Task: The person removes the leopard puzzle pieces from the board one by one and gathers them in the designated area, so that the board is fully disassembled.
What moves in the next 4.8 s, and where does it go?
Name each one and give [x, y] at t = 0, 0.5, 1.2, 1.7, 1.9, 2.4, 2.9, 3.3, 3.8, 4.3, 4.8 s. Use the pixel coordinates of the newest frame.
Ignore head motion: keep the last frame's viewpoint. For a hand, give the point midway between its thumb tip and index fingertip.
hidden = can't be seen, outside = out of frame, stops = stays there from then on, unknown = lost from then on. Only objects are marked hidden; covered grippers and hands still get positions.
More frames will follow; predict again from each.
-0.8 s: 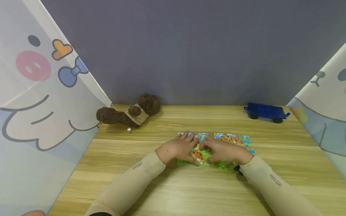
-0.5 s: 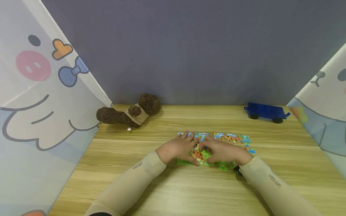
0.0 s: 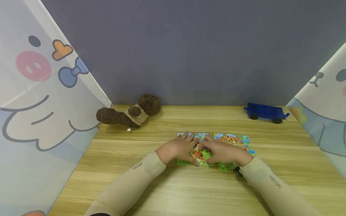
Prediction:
green leopard puzzle piece: [205, 157] [205, 156] [205, 156] [204, 155] [210, 151] [234, 153] [256, 168] stops
right hand: [204, 160] [204, 160] [204, 158] [205, 154] [211, 149] [235, 151] [257, 166] [256, 167] [254, 165] [253, 162] [241, 152]

